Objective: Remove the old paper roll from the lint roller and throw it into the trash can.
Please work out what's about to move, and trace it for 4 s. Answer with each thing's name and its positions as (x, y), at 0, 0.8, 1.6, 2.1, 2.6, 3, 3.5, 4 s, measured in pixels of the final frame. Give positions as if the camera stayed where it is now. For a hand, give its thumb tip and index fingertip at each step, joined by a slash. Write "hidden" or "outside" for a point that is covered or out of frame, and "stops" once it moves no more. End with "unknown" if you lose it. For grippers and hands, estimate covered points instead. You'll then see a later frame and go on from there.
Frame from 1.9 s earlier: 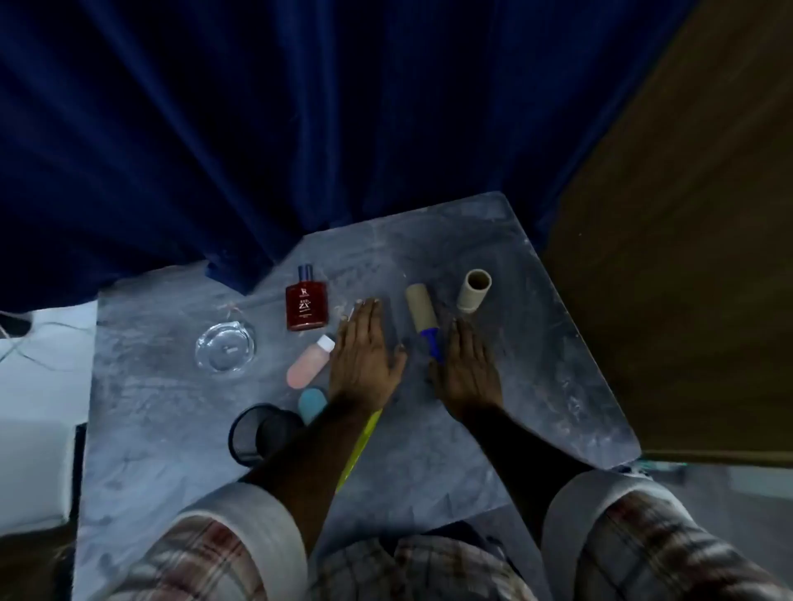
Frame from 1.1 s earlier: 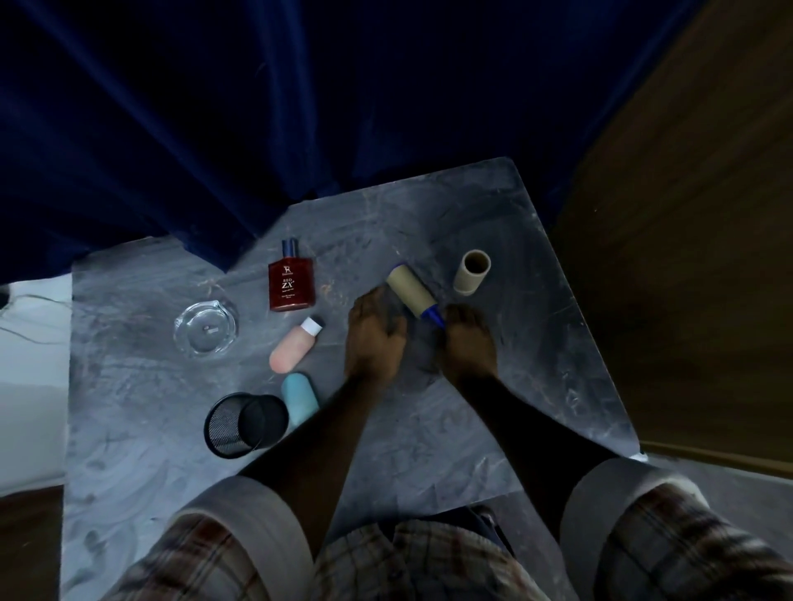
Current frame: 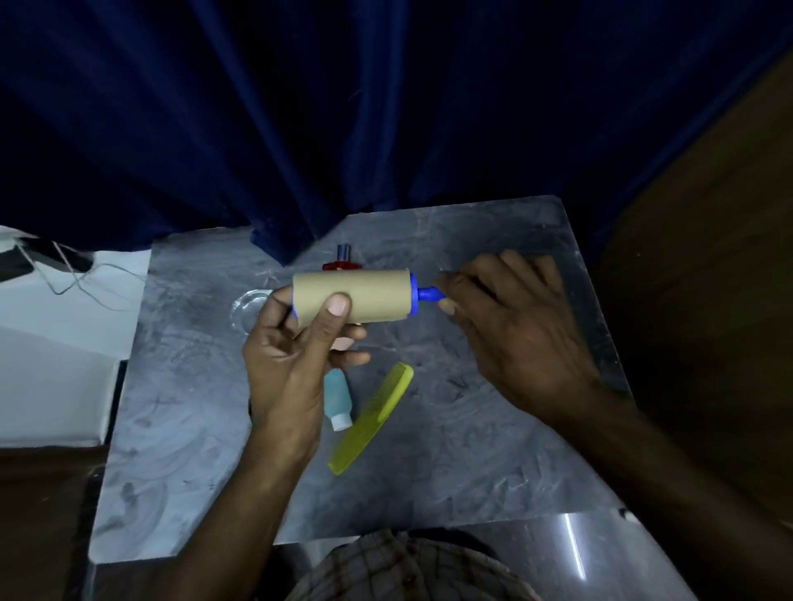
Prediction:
blue lint roller: (419, 294) (322, 294) (63, 362) outside outside outside outside outside
brown cardboard roll: (353, 296) (156, 338) outside outside outside outside outside hidden
left hand: (334, 299)/(327, 288) (98, 361)/(118, 341) outside outside outside outside outside outside
right hand: (458, 298)/(447, 276) (367, 287)/(362, 264) (90, 340)/(88, 305) outside outside outside outside outside

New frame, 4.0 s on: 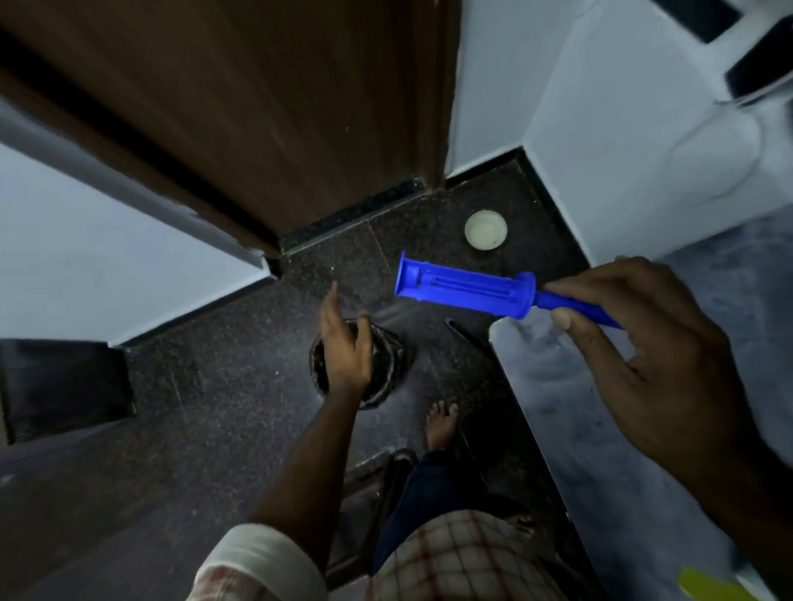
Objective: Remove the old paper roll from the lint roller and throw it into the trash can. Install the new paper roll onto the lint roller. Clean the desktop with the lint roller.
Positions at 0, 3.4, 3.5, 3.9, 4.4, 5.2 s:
blue lint roller: (523, 295) hidden hidden hidden hidden outside

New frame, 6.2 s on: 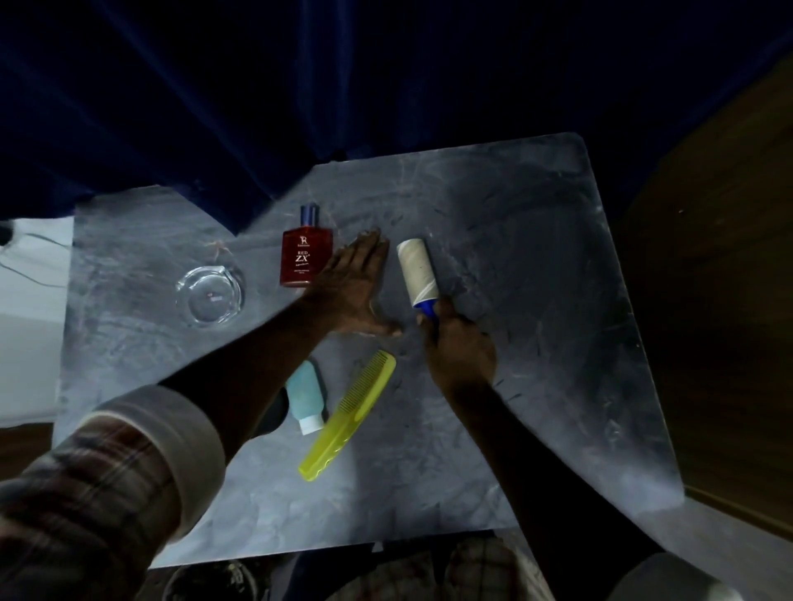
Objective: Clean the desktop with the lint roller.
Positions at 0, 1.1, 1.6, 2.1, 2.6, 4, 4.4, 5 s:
blue lint roller: (426, 306) (490, 295) (586, 298) (548, 294) (451, 308) (596, 307) (598, 306) (474, 303)
cream paper roll with white stripe: (418, 271) (485, 258) (587, 260) (545, 257) (440, 271) (598, 269) (600, 268) (466, 266)
right hand: (425, 316)/(442, 297) (491, 305)/(498, 308) (579, 310)/(590, 312) (543, 311)/(555, 308) (453, 318)/(464, 321) (591, 319)/(604, 319) (591, 320)/(605, 320) (477, 312)/(484, 314)

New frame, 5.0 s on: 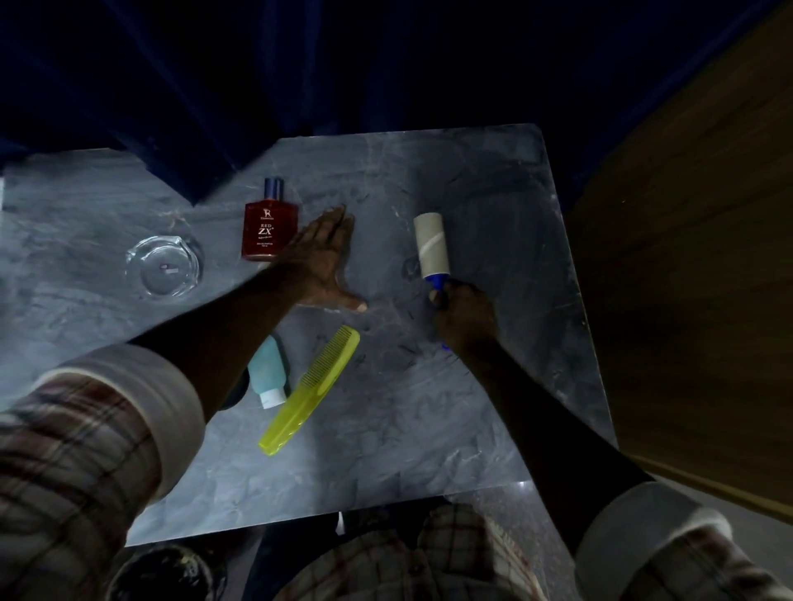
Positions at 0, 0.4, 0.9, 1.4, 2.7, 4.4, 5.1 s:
blue lint roller: (437, 281) (383, 291) (441, 280) (547, 285) (388, 287) (565, 290) (422, 279)
cream paper roll with white stripe: (431, 245) (373, 255) (435, 244) (550, 249) (376, 251) (570, 255) (414, 243)
right hand: (441, 289)/(447, 293) (385, 302)/(394, 301) (441, 290)/(448, 296) (542, 301)/(548, 298) (388, 298)/(397, 300) (566, 314)/(576, 310) (422, 290)/(431, 291)

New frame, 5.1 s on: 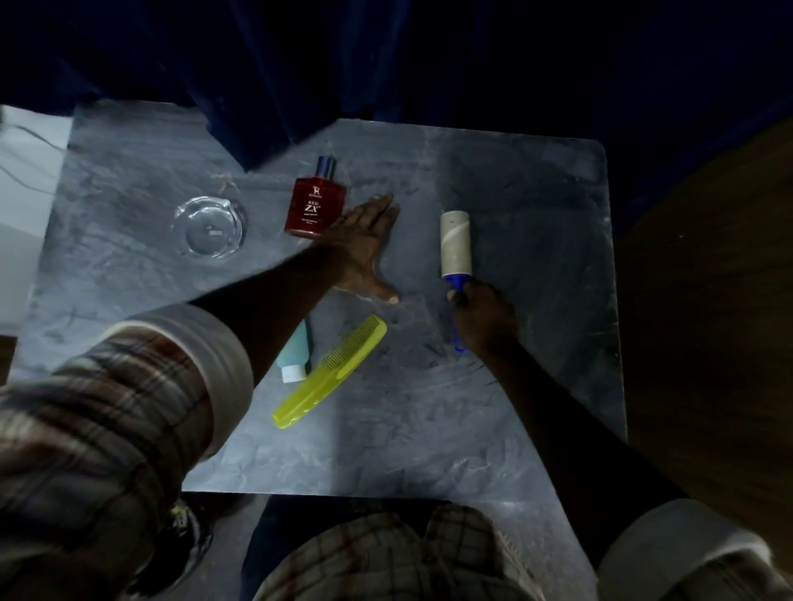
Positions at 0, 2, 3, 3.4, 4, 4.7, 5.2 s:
blue lint roller: (457, 280) (572, 298) (418, 280) (482, 280) (567, 324) (511, 281) (452, 271)
cream paper roll with white stripe: (456, 243) (583, 264) (412, 243) (487, 244) (592, 298) (523, 248) (443, 235)
right hand: (456, 291)/(463, 293) (565, 309)/(572, 310) (419, 288)/(427, 292) (479, 292)/(483, 295) (544, 328)/(548, 338) (493, 302)/(499, 312) (450, 295)/(461, 297)

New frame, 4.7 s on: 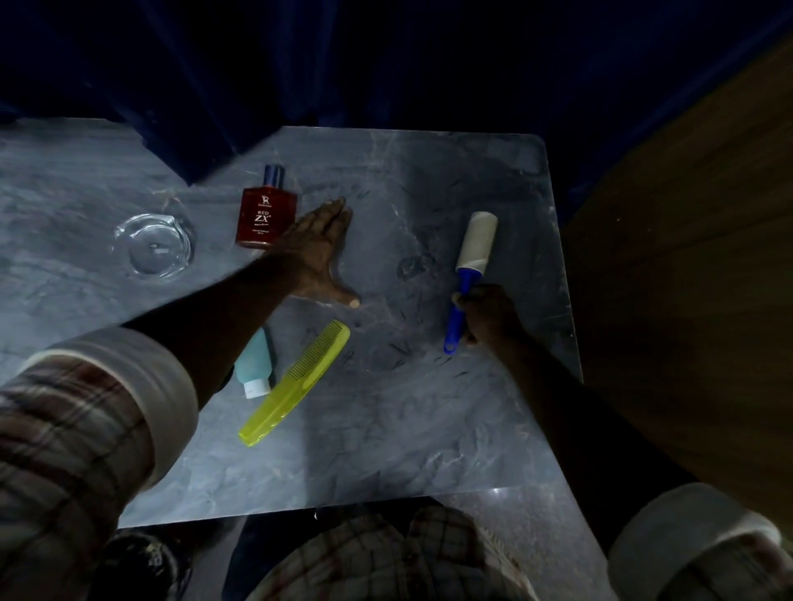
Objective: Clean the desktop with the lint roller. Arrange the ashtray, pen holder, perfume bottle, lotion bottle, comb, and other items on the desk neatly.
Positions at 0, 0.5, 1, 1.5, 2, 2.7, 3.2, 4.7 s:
blue lint roller: (468, 275) (411, 270) (384, 275) (386, 273) stops
cream paper roll with white stripe: (477, 242) (398, 235) (374, 240) (384, 236) stops
clear glass ashtray: (154, 245) (154, 245) (154, 245) (154, 245) (154, 245) (154, 245) (154, 245) (57, 228)
left hand: (363, 306)/(346, 205) (362, 302)/(345, 202) (363, 302)/(344, 202) (362, 303)/(344, 203) (364, 302)/(347, 203) (355, 364)/(336, 299) (137, 276)/(143, 253) (41, 242)/(12, 249)
right hand: (453, 297)/(461, 306) (410, 293)/(422, 295) (381, 293)/(394, 293) (377, 284)/(393, 292) (379, 282)/(401, 294) (378, 281)/(410, 301) (304, 287)/(325, 297) (91, 223)/(115, 213)

